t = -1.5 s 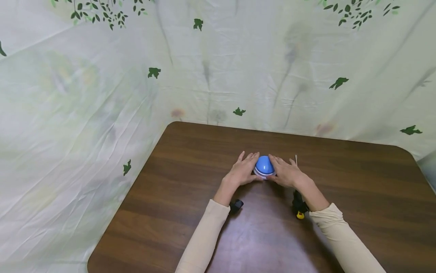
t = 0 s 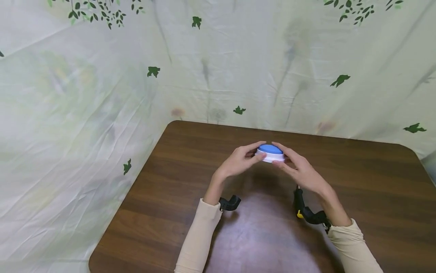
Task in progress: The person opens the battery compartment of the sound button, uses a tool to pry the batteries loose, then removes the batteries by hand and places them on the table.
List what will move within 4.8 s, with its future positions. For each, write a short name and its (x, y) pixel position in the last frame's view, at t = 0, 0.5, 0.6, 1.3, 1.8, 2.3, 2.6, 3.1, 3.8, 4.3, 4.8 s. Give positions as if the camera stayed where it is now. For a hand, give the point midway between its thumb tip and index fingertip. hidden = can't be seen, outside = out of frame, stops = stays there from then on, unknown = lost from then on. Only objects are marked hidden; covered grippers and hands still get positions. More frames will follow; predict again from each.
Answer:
blue and white sound button: (270, 153) (275, 155) (276, 156) (282, 155) (277, 153) (277, 149) (277, 161) (277, 162) (265, 164) (263, 166) (261, 167)
white battery cover: hidden hidden hidden (289, 151) (285, 151) (285, 151) (283, 166) (278, 169) (265, 169) (263, 171) hidden
left hand: (260, 149) (262, 149) (263, 149) (265, 147) (261, 149) (264, 149) (264, 157) (263, 156) (255, 163) (254, 167) (254, 167)
right hand: (267, 153) (276, 150) (278, 149) (283, 144) (280, 155) (276, 154) (271, 161) (274, 164) (262, 167) (261, 170) (258, 170)

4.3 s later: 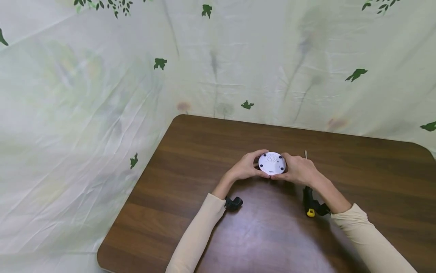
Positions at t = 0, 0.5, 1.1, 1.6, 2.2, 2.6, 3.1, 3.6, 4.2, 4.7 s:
white battery cover: (272, 168) hidden hidden (267, 167) (268, 169) (269, 170) (271, 163) (292, 150) (294, 155) (294, 155)
right hand: (270, 167) (267, 167) (261, 166) (263, 168) (262, 172) (266, 173) (270, 167) (288, 155) (297, 164) (304, 207)

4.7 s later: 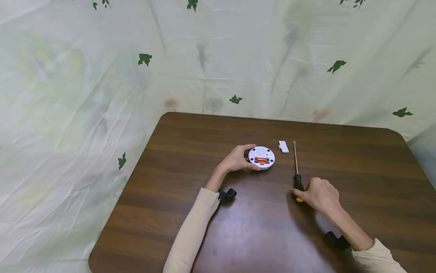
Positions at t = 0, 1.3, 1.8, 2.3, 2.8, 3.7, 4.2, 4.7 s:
black and yellow screwdriver: (298, 177) (331, 140) (310, 144) (300, 142) (298, 142) (308, 162) (312, 161) (312, 158)
right hand: (294, 196) (346, 150) (326, 147) (317, 141) (316, 139) (323, 169) (328, 167) (330, 160)

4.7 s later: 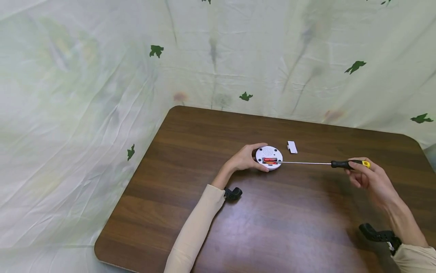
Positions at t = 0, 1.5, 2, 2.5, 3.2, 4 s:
black and yellow screwdriver: (332, 164) (329, 163) (331, 164) (332, 161) (348, 167) (335, 181)
right hand: (342, 164) (340, 162) (341, 163) (342, 161) (355, 174) (337, 195)

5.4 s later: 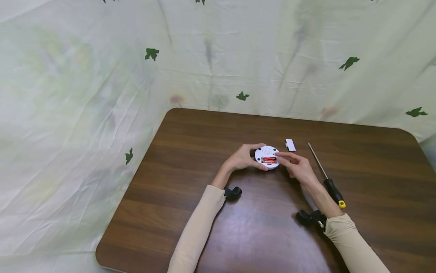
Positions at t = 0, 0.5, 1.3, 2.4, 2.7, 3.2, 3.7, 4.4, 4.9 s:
red battery: (269, 159) (271, 159) (333, 150) (346, 151) stops
red battery: (269, 162) (269, 162) (269, 162) (269, 162) (269, 162) (271, 163) (273, 158) (314, 148) (362, 144)
right hand: (270, 155) (271, 157) (331, 148) unknown

